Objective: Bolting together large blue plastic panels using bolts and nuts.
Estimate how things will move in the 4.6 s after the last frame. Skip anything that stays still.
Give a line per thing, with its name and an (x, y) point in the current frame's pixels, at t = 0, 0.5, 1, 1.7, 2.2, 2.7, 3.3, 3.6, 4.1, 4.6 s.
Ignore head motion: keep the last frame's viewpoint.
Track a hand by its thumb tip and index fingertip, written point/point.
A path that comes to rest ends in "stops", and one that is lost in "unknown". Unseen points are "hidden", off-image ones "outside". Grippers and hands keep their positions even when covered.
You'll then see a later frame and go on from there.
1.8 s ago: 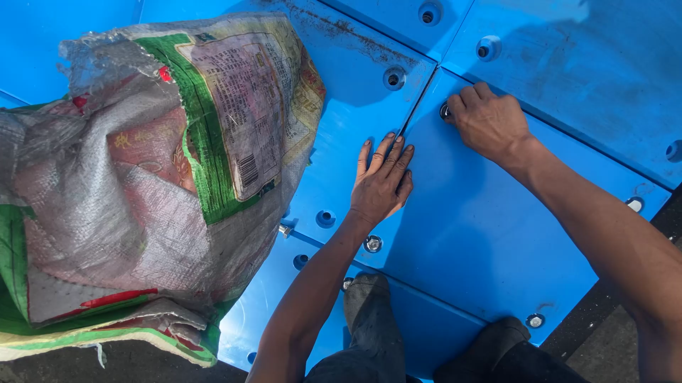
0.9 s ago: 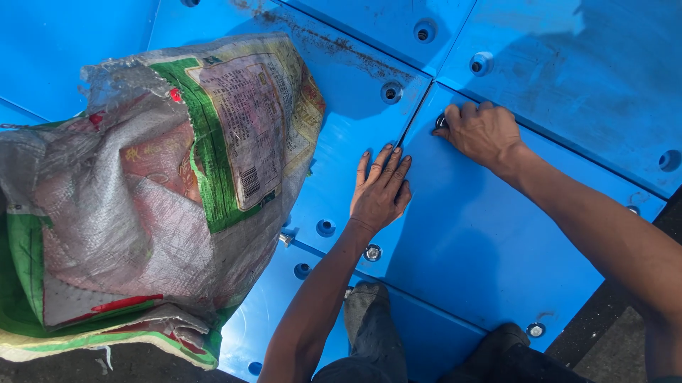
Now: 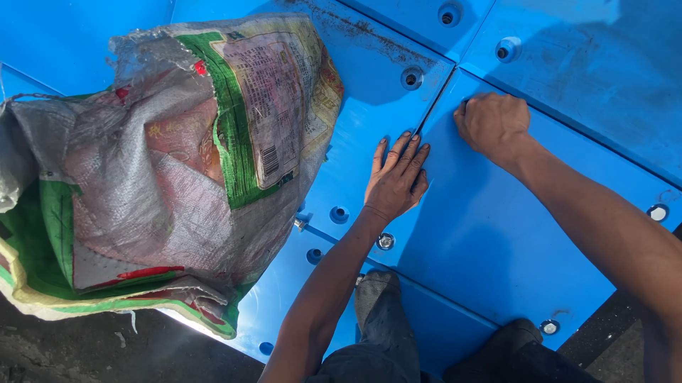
silver hex bolt: hidden hidden (466, 113) (458, 126) stops
silver hex bolt: hidden hidden hidden hidden hidden (321, 270) (392, 262) (491, 244) outside outside
flat steel washer: hidden hidden hidden (185, 296) (185, 296) (187, 304) (375, 248) (451, 228) outside outside
left hand: (422, 173)/(426, 148) (425, 174)/(429, 148) (425, 178)/(430, 149) (373, 238)/(374, 222) (175, 330)/(154, 332) (184, 311)/(179, 314) (373, 252)/(379, 244) (464, 240)/(467, 231) outside (480, 108)/(477, 80)
right hand: (460, 109)/(482, 124) (487, 121)/(487, 105) (496, 118)/(494, 104) (375, 209)/(386, 208) (293, 269)/(281, 262) (322, 277)/(322, 267) (403, 277)/(408, 255) (493, 262)/(505, 242) outside outside

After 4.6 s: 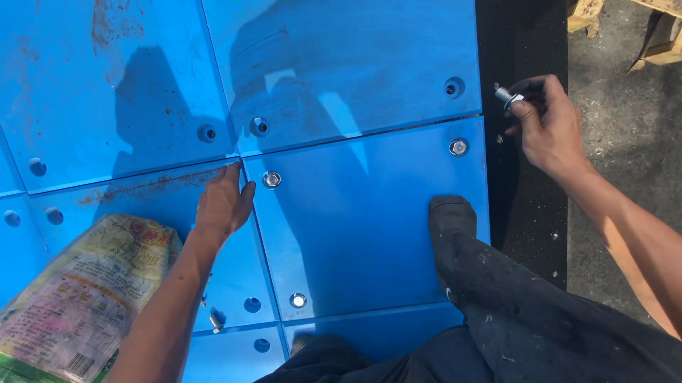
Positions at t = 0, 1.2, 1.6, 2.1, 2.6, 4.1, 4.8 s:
silver hex bolt: (507, 98) (453, 88) (472, 83) (517, 54) (492, 55) (438, 99) hidden
flat steel washer: (513, 103) (451, 121) (469, 120) (510, 94) (484, 93) (447, 120) hidden
left hand: (255, 181)/(241, 160) (268, 151)/(261, 145) (264, 153)/(256, 147) (259, 153)/(259, 149) (259, 151)/(258, 148) (260, 156)/(261, 151) (257, 317)/(259, 310)
right hand: (514, 102)/(520, 90) (460, 111)/(461, 108) (479, 98)/(475, 106) (529, 76)/(518, 80) (506, 74)/(494, 79) (448, 121)/(457, 111) unknown

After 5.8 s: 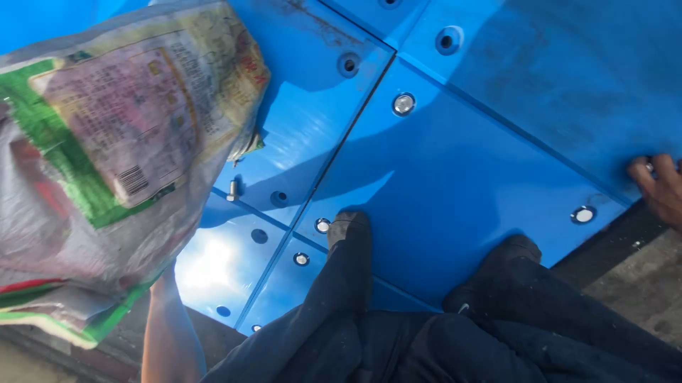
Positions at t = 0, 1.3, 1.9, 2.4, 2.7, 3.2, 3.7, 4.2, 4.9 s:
silver hex bolt: (650, 167) hidden hidden (649, 220) stops
silver hex bolt: (233, 189) hidden hidden (352, 179) (410, 175) (430, 162) (432, 150) (442, 153) (517, 112)
flat steel washer: hidden hidden hidden (318, 194) (400, 171) (420, 165) (422, 156) (435, 162) (523, 122)
left hand: (248, 181)/(240, 171) (181, 293)/(167, 288) (255, 243)/(242, 232) (314, 192)/(326, 179) (390, 171)/(409, 164) (412, 168)/(426, 164) (412, 152)/(420, 162) (424, 169)/(429, 157) (434, 112)/(429, 97)
right hand: (631, 185)/(640, 178) (506, 205)/(515, 199) (262, 218)/(253, 211) (367, 181)/(370, 165) (417, 188)/(425, 170) (424, 182)/(427, 168) (429, 176)/(437, 158) (436, 170)/(444, 149) (519, 120)/(525, 103)

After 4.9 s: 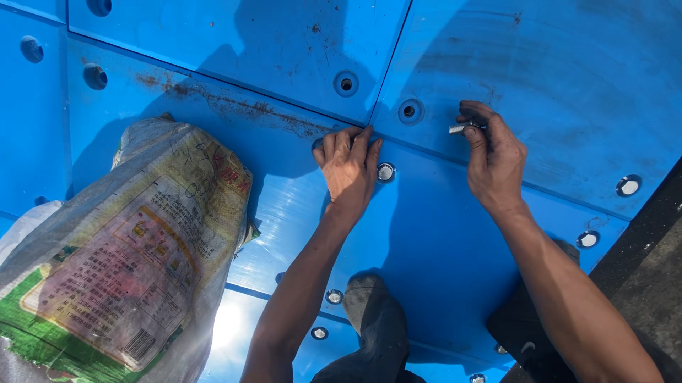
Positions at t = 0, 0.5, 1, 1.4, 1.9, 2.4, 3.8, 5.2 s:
silver hex bolt: (461, 128) (442, 107) (446, 103) (429, 110) (410, 112) (410, 108) (399, 106) hidden
flat steel washer: (470, 126) (451, 106) (455, 103) (437, 108) (426, 108) (416, 108) (398, 106) hidden
left hand: (377, 139)/(366, 125) (388, 136)/(384, 118) (385, 140)/(389, 119) (383, 138)/(387, 117) (381, 139)/(388, 117) (380, 139)/(385, 116) (379, 137)/(379, 112) (370, 138)/(374, 119)
right hand: (465, 125)/(464, 106) (443, 105)/(445, 87) (447, 101)/(450, 84) (428, 111)/(430, 93) (411, 120)/(410, 105) (417, 117)/(410, 91) (411, 110)/(408, 102) (414, 110)/(412, 106)

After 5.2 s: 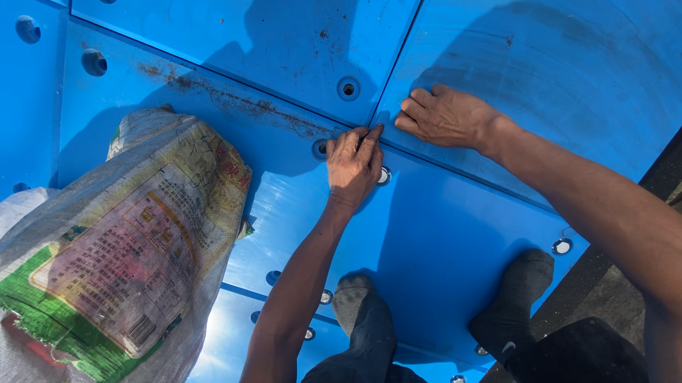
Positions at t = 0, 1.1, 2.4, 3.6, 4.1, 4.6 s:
silver hex bolt: hidden (406, 119) hidden (397, 108) hidden hidden
flat steel washer: hidden hidden hidden hidden (157, 360) (172, 347)
left hand: (375, 144)/(381, 126) (375, 146)/(381, 126) (373, 141)/(380, 123) (369, 143)/(375, 126) (262, 302)/(245, 294) (187, 327)/(181, 333)
right hand: (418, 120)/(417, 116) (415, 115)/(414, 108) (398, 120)/(425, 114) (402, 115)/(417, 102) unknown

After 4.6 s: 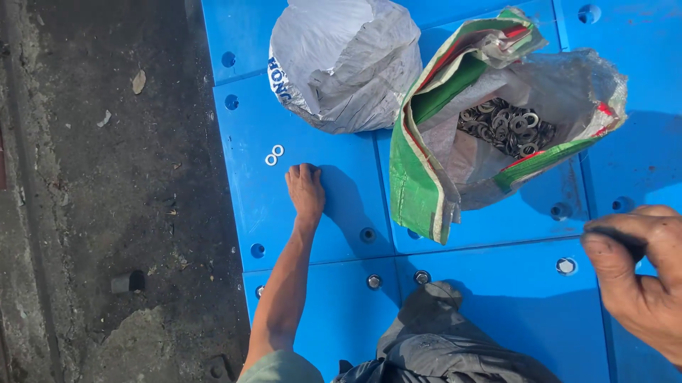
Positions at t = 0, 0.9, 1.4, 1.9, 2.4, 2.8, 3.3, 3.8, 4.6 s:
flat steel washer: (315, 171) hidden hidden hidden (439, 260) (466, 269) (506, 282) (554, 298) (632, 286)
pair of flat steel washers: (274, 155) (282, 167) (295, 194) (345, 222) hidden hidden hidden hidden (496, 263)
left hand: (318, 172)/(312, 169) (287, 172)/(271, 159) (302, 195)/(295, 192) (339, 230)/(334, 209) (418, 264)/(417, 246) (550, 263)/(556, 237) (420, 166)/(436, 154) (455, 174)/(460, 161) (568, 274)/(590, 254)

